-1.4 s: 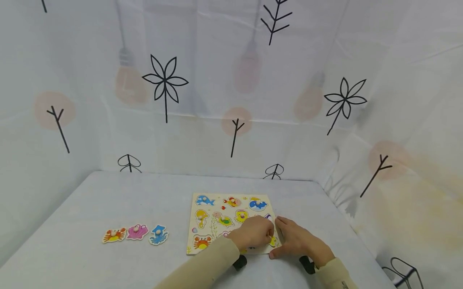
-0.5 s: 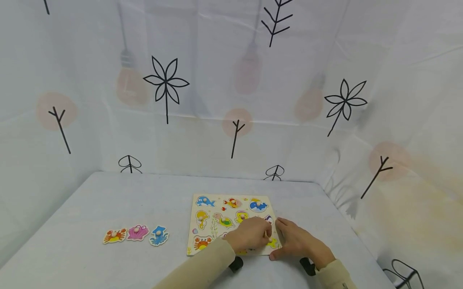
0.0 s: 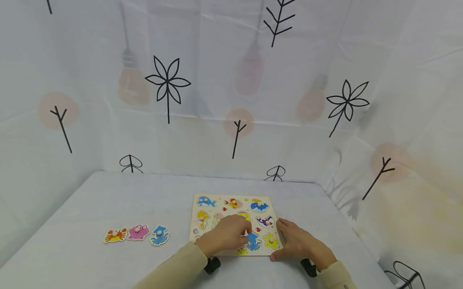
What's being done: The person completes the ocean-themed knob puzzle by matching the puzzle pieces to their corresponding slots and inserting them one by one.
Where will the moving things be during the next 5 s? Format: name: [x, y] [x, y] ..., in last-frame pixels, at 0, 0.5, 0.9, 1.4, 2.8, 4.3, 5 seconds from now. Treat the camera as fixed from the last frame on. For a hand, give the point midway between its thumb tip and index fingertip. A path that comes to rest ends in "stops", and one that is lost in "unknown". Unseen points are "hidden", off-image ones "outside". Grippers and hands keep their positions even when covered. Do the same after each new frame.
blue squid puzzle piece: [160, 235] [160, 235] [160, 235] hidden [160, 237] [205, 237] [242, 239]
left hand: [256, 239] [227, 235] [204, 234] [185, 233] [168, 236] [213, 235] [249, 237]

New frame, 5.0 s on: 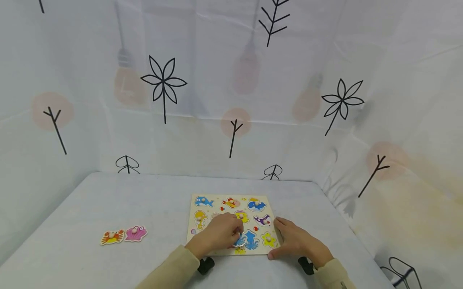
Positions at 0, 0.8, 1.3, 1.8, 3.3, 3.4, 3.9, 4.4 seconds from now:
blue squid puzzle piece: [239, 238] [252, 241] stops
left hand: [247, 236] [258, 239] [260, 240] [259, 240] [198, 237] [194, 236] [175, 234] [157, 233]

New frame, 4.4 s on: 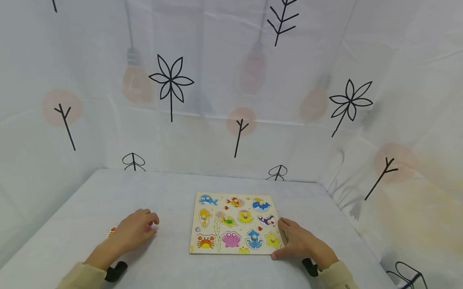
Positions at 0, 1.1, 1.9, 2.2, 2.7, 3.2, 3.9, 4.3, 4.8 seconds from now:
pink shell puzzle piece: [147, 229] [144, 230] [146, 230] [154, 229] [177, 229] [200, 231] [224, 237] [229, 239] [233, 240]
left hand: [162, 230] [148, 230] [150, 229] [159, 228] [182, 228] [205, 231] [228, 236] [233, 238] [238, 240]

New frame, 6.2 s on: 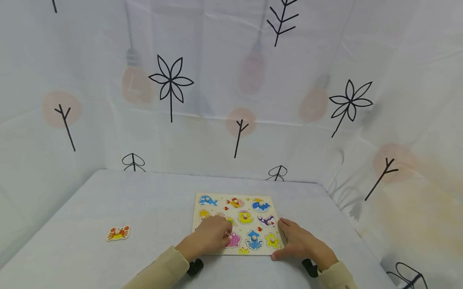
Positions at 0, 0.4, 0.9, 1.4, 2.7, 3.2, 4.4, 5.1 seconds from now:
orange crab puzzle piece: [118, 234] [118, 234] [118, 234] hidden [121, 232] [121, 233] [133, 229] [174, 228]
left hand: [235, 240] [213, 238] [178, 237] [149, 231] [125, 234] [125, 235] [138, 231] [179, 229]

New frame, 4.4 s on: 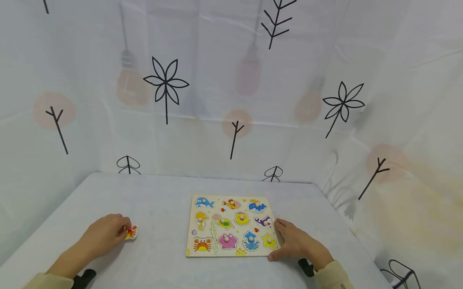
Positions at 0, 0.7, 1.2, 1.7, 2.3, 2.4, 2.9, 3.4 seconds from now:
orange crab puzzle piece: [129, 233] [171, 231] [192, 237] [203, 242] stops
left hand: [134, 235] [176, 232] [197, 237] [208, 241] stops

